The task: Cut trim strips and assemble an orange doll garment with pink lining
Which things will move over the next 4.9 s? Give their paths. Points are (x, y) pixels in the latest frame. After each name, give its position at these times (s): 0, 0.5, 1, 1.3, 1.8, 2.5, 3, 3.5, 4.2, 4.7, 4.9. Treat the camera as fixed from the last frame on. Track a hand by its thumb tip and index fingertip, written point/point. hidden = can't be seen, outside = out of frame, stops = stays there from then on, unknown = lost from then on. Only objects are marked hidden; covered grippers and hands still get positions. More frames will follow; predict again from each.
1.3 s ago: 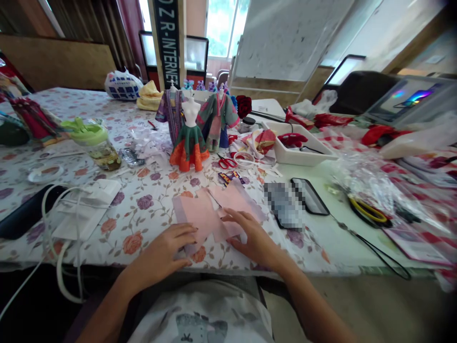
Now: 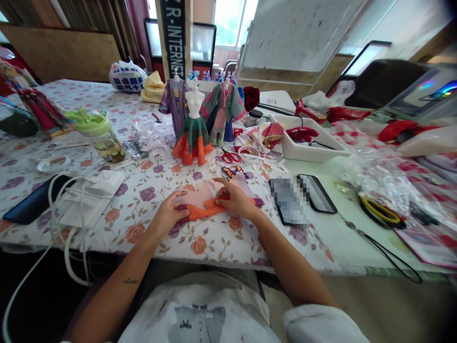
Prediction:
orange doll garment with pink lining: (208, 201) (208, 201) (213, 209) (215, 208) (205, 201) (211, 206) (209, 209) (204, 210) stops
narrow white tape strip: hidden hidden hidden (248, 150) (235, 149) hidden hidden hidden hidden hidden hidden
left hand: (194, 210)/(187, 194) (188, 209)/(184, 195) (181, 211)/(185, 205) (184, 190)/(180, 191) (197, 179)/(195, 177) (201, 210)/(205, 212) (205, 222)/(207, 223) (169, 223)/(170, 219) (167, 220)/(171, 220) (169, 214)/(171, 217) (168, 214)/(171, 220)
right hand: (217, 202)/(212, 181) (219, 204)/(214, 181) (238, 200)/(238, 172) (243, 181)/(247, 155) (237, 178)/(236, 154) (250, 200)/(255, 179) (252, 208)/(259, 188) (219, 221)/(221, 194) (213, 222)/(212, 197) (210, 222)/(208, 198) (208, 221)/(204, 198)

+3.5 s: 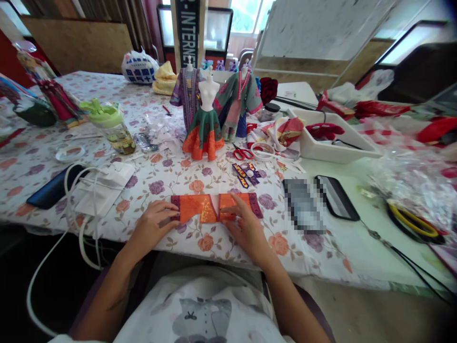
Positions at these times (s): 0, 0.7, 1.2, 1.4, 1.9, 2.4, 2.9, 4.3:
orange doll garment with pink lining: (213, 208) (212, 207) (213, 208) (213, 206) (210, 205) (205, 198) (213, 197) (212, 197)
narrow white tape strip: hidden hidden hidden hidden hidden (191, 158) (244, 177) (202, 158)
left hand: (177, 218)/(178, 214) (175, 215)/(179, 215) (177, 209)/(179, 213) (176, 210)/(179, 215) (177, 201)/(176, 209) (179, 171)/(180, 173) (177, 218)/(181, 213) (184, 194)/(193, 192)
right hand: (228, 220)/(231, 193) (221, 220)/(221, 195) (218, 220)/(217, 196) (216, 219)/(213, 196) (221, 203)/(215, 181) (211, 177)/(200, 162) (247, 206)/(247, 181) (212, 188)/(208, 166)

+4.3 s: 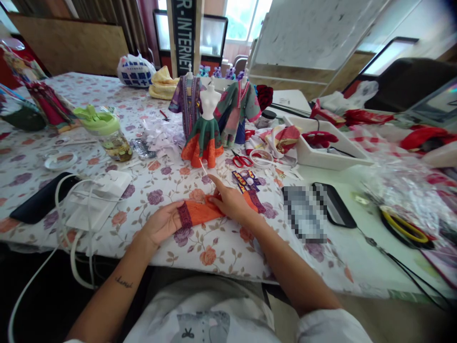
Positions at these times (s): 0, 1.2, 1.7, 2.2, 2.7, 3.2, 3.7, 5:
narrow white tape strip: (203, 167) (200, 208) (199, 209) (192, 211) stops
left hand: (185, 204)/(194, 202) (185, 204)/(194, 205) (188, 216)/(196, 202) (183, 204)/(192, 197) (183, 200)/(191, 197) stops
right hand: (213, 198)/(209, 175) (211, 204)/(213, 208) (208, 205)/(210, 210) (201, 208)/(204, 212) (199, 207)/(203, 212) stops

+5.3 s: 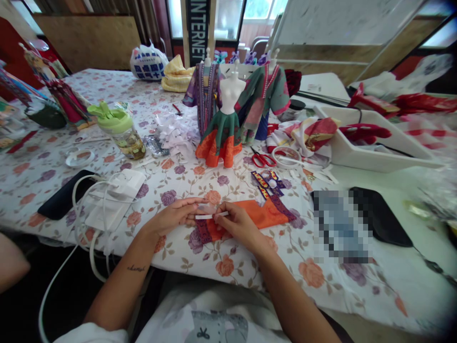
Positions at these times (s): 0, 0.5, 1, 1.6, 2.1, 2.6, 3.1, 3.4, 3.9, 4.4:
left hand: (200, 205)/(207, 200) (202, 220)/(208, 201) (202, 223)/(209, 201) (204, 219)/(209, 201) (204, 218)/(209, 201) (206, 218)/(208, 202) (205, 217)/(203, 204) (205, 220)/(206, 207) (203, 217)/(203, 211) (207, 217)/(203, 210)
right hand: (214, 215)/(217, 217) (214, 215)/(217, 217) (214, 215)/(217, 216) (214, 214)/(217, 216) (214, 215)/(217, 216) (217, 220)/(217, 222) (216, 226)/(216, 228) (215, 225)/(218, 230) (222, 232)/(218, 222) (213, 243)/(213, 225)

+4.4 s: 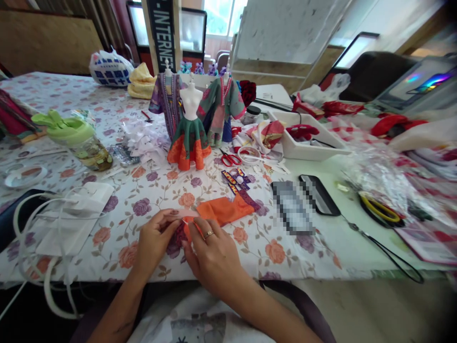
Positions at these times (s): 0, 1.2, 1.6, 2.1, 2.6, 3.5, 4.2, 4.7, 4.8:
red-handled scissors: (229, 158) (229, 158) (229, 159) (245, 175) (214, 232) (185, 210) (194, 210) (207, 255) (208, 254)
narrow white tape strip: (184, 219) (170, 233) (174, 223) (173, 225) (171, 225) (171, 227) (170, 226) (174, 230) (174, 230)
left hand: (181, 219)/(177, 213) (178, 220)/(178, 220) (176, 217)/(177, 221) (178, 218)/(176, 219) (179, 220)/(183, 221) (178, 222)/(178, 223) (179, 218)/(176, 221) (184, 221)/(185, 217) (185, 221)/(186, 217)
right hand: (186, 242)/(185, 225) (203, 215)/(197, 208) (229, 160)/(234, 158) (244, 177)/(241, 180) (201, 236)/(212, 233) (181, 218)/(187, 213) (185, 219)/(194, 214) (208, 249)/(200, 278) (208, 247)/(201, 277)

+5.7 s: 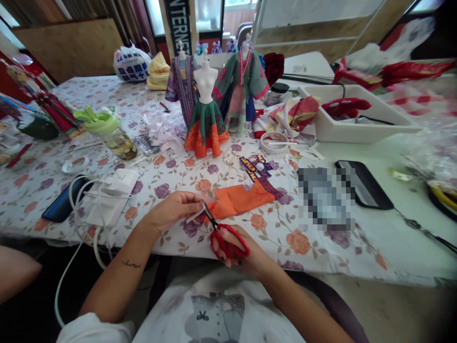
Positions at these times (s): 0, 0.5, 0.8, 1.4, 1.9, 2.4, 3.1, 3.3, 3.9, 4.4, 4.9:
orange doll garment with pink lining: (231, 201) (231, 201) (231, 201) (231, 201) (231, 201) (231, 201) (231, 201) (231, 201) (227, 199) (227, 196) (224, 192)
red-handled scissors: (221, 233) (221, 235) (255, 197) (249, 153) (253, 154) stops
narrow white tape strip: (195, 214) (195, 215) (192, 207) (181, 209) (205, 200) (211, 200) (237, 191) (233, 189) (220, 184) (219, 206) (207, 213)
left hand: (205, 206)/(208, 204) (207, 207)/(206, 208) (201, 202)/(199, 203) (190, 201)/(191, 201) (207, 186)/(207, 179) (212, 188)/(213, 180) (177, 177)/(176, 172) (182, 193)/(184, 192) (194, 199)/(195, 198) (198, 196)/(201, 199) (198, 210)/(195, 217)
right hand: (218, 226)/(215, 249) (222, 226)/(222, 252) (251, 187)/(245, 208) (248, 154)/(251, 154) (211, 213)/(205, 209) (222, 215)/(215, 214) (245, 203)/(241, 195) (231, 206)/(235, 182) (218, 224)/(219, 193) (242, 220)/(232, 208) (221, 217)/(216, 214)

